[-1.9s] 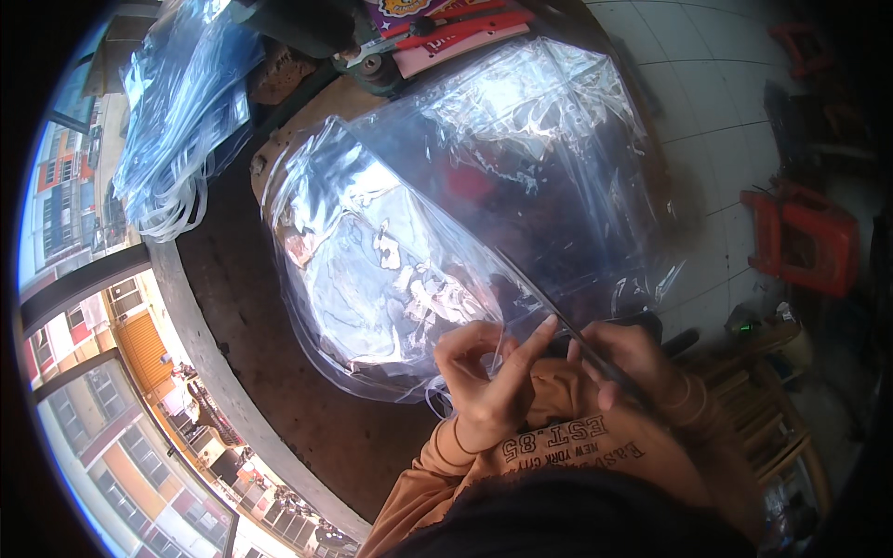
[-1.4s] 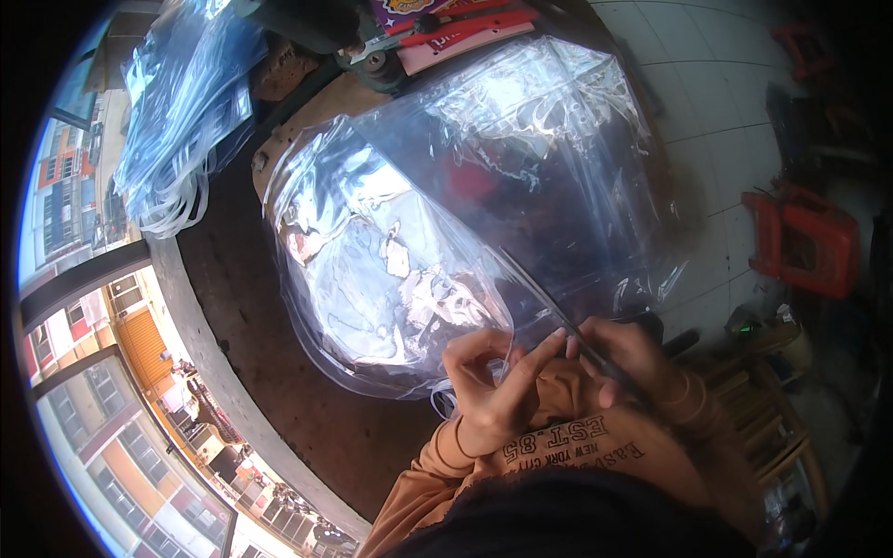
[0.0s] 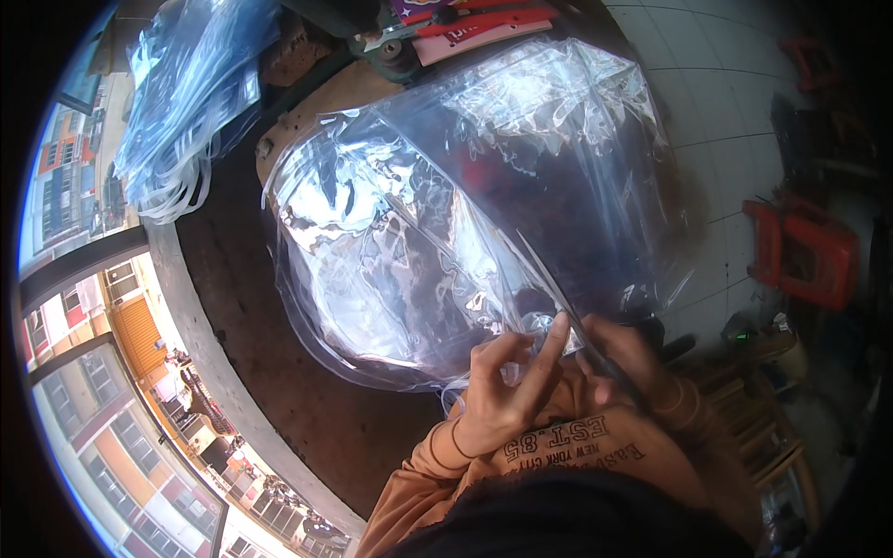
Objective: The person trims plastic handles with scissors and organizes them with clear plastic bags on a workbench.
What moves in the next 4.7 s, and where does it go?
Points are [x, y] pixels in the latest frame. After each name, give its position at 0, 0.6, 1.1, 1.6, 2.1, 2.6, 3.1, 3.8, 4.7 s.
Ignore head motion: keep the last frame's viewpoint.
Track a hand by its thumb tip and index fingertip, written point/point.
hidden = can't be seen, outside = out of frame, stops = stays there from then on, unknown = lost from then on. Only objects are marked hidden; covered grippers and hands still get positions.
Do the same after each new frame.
large black-handled scissors: [580, 332] [579, 325] [573, 321] [573, 314] [589, 302] [583, 234] [572, 247] [572, 257] [596, 348]
clear plastic bag with handles: [405, 265] [403, 264] [402, 263] [402, 262] [406, 260] [403, 260] [418, 267] [429, 297] [439, 309]
left hand: [534, 358]/[562, 326] [539, 360]/[567, 330] [541, 361]/[565, 331] [550, 373]/[561, 342] [536, 373]/[553, 350] [560, 408]/[563, 376] [504, 316]/[526, 267] [512, 299]/[512, 291] [530, 271]/[521, 244]
right hand: [582, 406]/[572, 347] [583, 401]/[569, 340] [571, 392]/[561, 332] [572, 388]/[562, 328] [609, 376]/[573, 327] [549, 307]/[555, 262] [539, 308]/[554, 263] [542, 323]/[560, 271] [592, 409]/[595, 367]

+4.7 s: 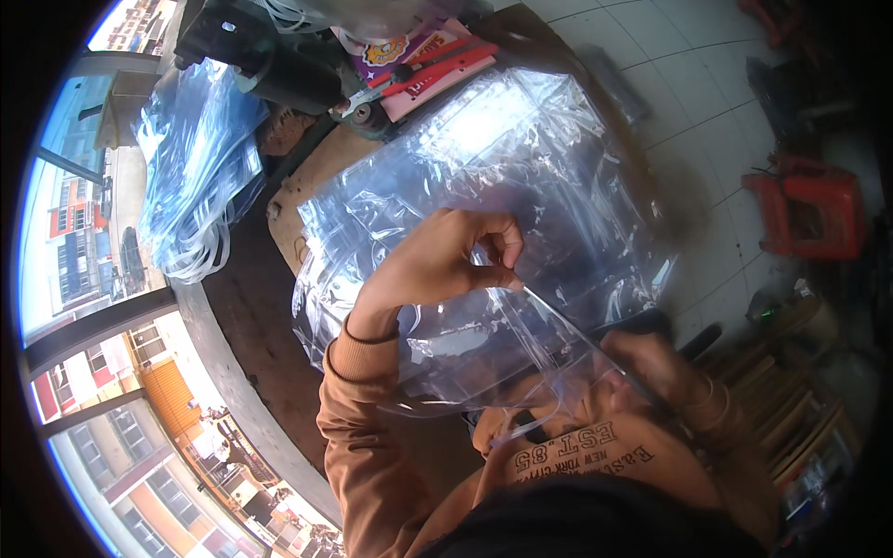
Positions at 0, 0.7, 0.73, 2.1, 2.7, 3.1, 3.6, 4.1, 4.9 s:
large black-handled scissors: [597, 349] [604, 343] [605, 343] [598, 340] [616, 322] [568, 224] [549, 196] [567, 207] [610, 224]
clear plastic bag with handles: [440, 332] [442, 330] [443, 330] [435, 323] [424, 314] [445, 336] [446, 339] [443, 327] [363, 395]
left hand: [516, 287]/[504, 264] [520, 280]/[504, 255] [521, 279]/[505, 253] [488, 275]/[484, 258] [328, 247]/[319, 207] [387, 259]/[367, 249] [467, 287]/[423, 262] [452, 316]/[426, 278] [272, 504]/[238, 514]
right hand: [601, 408]/[601, 368] [604, 396]/[604, 353] [604, 395]/[605, 353] [605, 390]/[608, 362] [613, 382]/[619, 349] [527, 310]/[538, 247] [517, 301]/[516, 243] [533, 308]/[530, 256] [583, 300]/[576, 253]

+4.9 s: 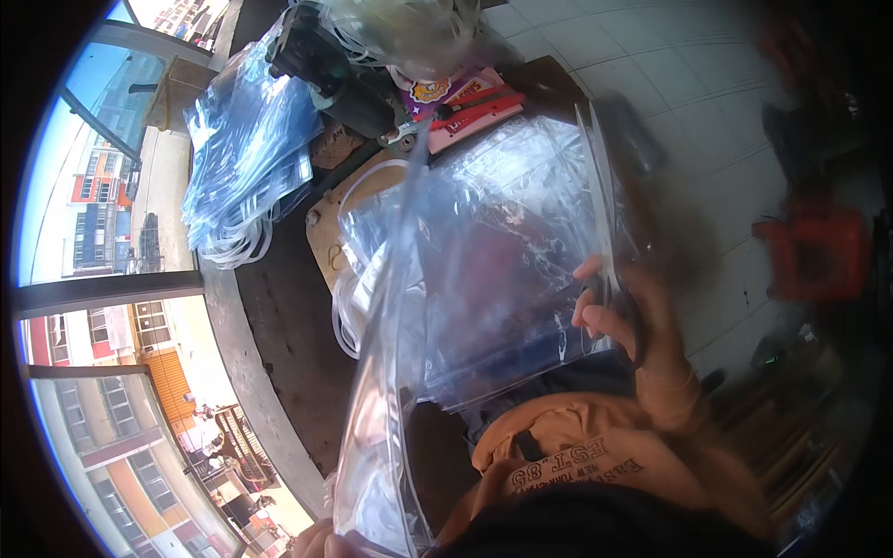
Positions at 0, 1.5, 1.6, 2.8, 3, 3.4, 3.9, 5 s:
large black-handled scissors: [608, 251] [611, 313] [611, 316] [617, 355] [614, 354] [611, 351] [607, 347] [604, 347]
clear plastic bag with handles: [388, 370] [415, 295] [416, 297] [421, 306] stops
left hand: [283, 457]/[248, 459] [574, 326]/[556, 312] [577, 326]/[555, 313] [570, 337]/[561, 348] [570, 344]/[562, 354] [572, 349]/[565, 357] [565, 346]/[564, 331] [576, 376]/[576, 331]
right hand: [582, 314]/[579, 275] [595, 368]/[599, 334] [596, 372]/[601, 340] [609, 399]/[621, 375] [606, 400]/[616, 377] [603, 400]/[614, 376] [600, 404]/[612, 375] [596, 403]/[607, 372]

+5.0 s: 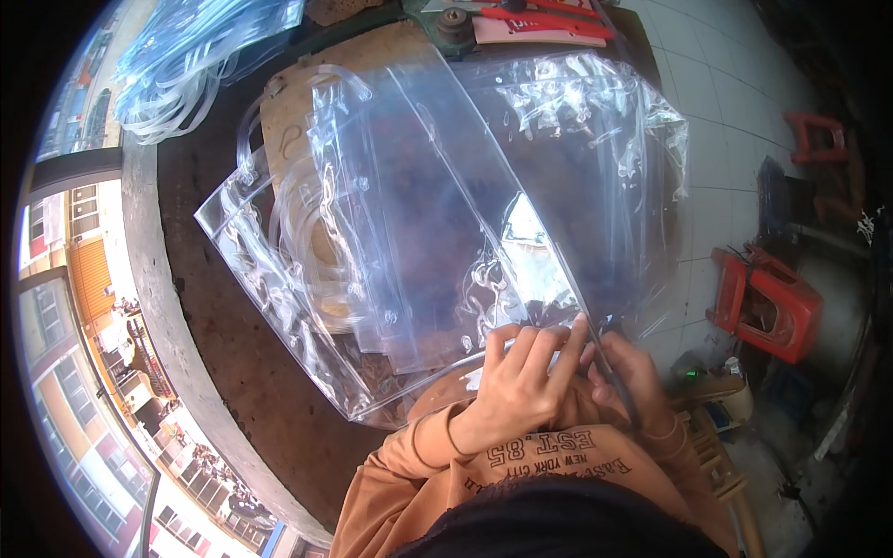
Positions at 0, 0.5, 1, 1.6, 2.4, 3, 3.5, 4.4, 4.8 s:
clear plastic bag with handles: [391, 234] [390, 238] [393, 240] [393, 243] [395, 245] [404, 244] [409, 245] [419, 243] [420, 241]
left hand: [561, 360]/[581, 314] [563, 366]/[582, 314] [563, 367]/[585, 322] [567, 368]/[587, 326] [568, 370]/[588, 330] [572, 376]/[595, 338] [572, 379]/[596, 343] [585, 381]/[607, 346] [590, 379]/[607, 345]
right hand: [580, 398]/[588, 360] [577, 400]/[585, 364] [580, 395]/[585, 357] [584, 390]/[587, 356] [581, 386]/[584, 348] [604, 384]/[590, 350] [609, 395]/[602, 364] stops

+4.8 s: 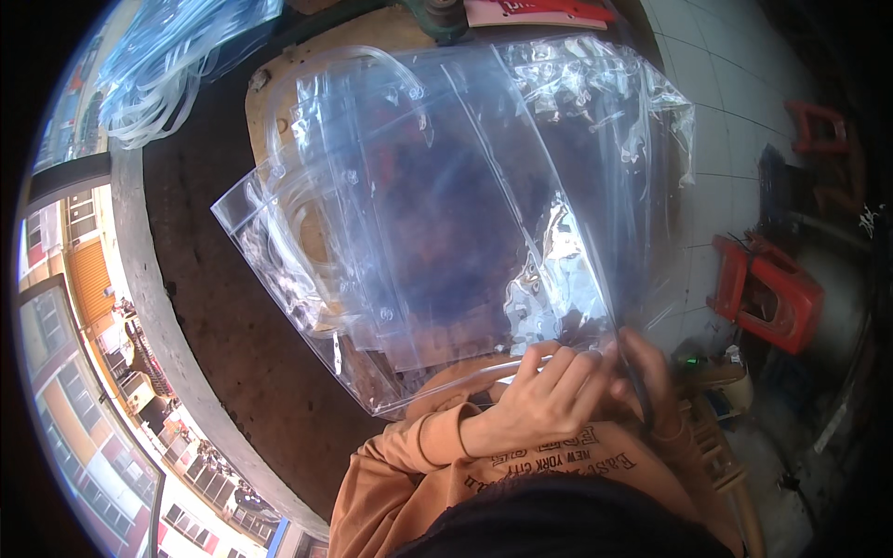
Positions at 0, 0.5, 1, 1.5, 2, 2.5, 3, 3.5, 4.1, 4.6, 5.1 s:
large black-handled scissors: [615, 329] [616, 328] [615, 329] [617, 328] [615, 329] [616, 326] [616, 327] [616, 328] [615, 326] [668, 265] [608, 230]
left hand: [591, 375]/[609, 341] [588, 380]/[607, 345] [588, 384]/[608, 352] [587, 390]/[608, 357] [585, 396]/[603, 363] [581, 402]/[603, 368] [581, 402]/[600, 370] [579, 400]/[594, 376] [581, 404]/[594, 379] [573, 393]/[601, 366] [571, 399]/[595, 376]
right hand: [609, 392]/[605, 349] [611, 390]/[604, 346] [607, 391]/[602, 346] [605, 397]/[603, 345] [606, 393]/[604, 338] [609, 390]/[602, 340] [608, 389]/[603, 340] [604, 386]/[604, 339] [600, 380]/[602, 340] [639, 325]/[675, 276] [596, 297]/[604, 275]

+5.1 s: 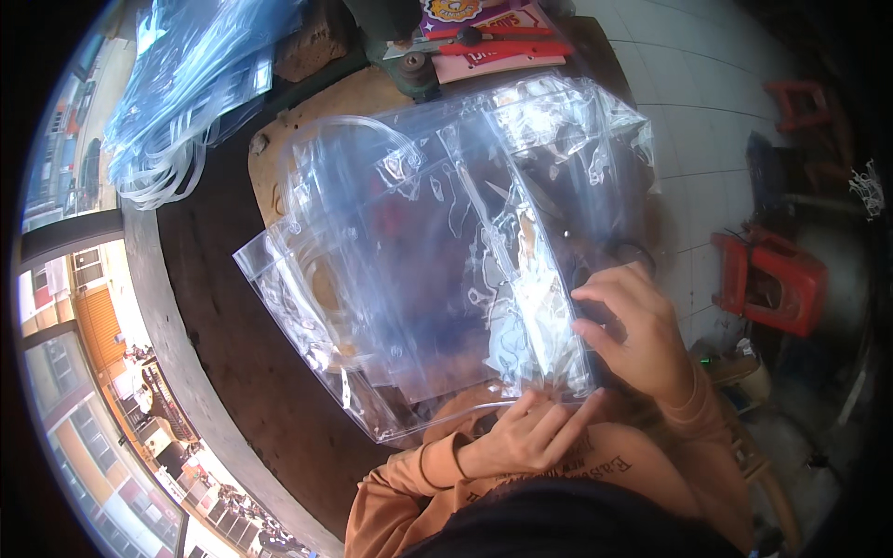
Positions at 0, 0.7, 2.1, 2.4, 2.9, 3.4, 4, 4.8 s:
large black-handled scissors: [586, 262] [586, 262] [586, 262] [582, 244] [628, 327] [617, 325] [612, 341] [610, 332]
clear plastic bag with handles: [419, 279] [419, 275] [477, 312] [468, 301] [458, 291] stops
left hand: [574, 415]/[593, 391] [564, 424]/[591, 400] [559, 279]/[544, 265] [556, 267]/[537, 252] [558, 265]/[552, 251] [558, 262]/[551, 249] [554, 242]/[545, 229] [555, 249]/[543, 236]
right hand: [583, 319]/[588, 298] [634, 166]/[647, 171] [598, 277]/[601, 254] [595, 282]/[602, 240] [643, 353]/[655, 320] [651, 364]/[652, 328] [612, 381]/[615, 352] [614, 379]/[620, 353]

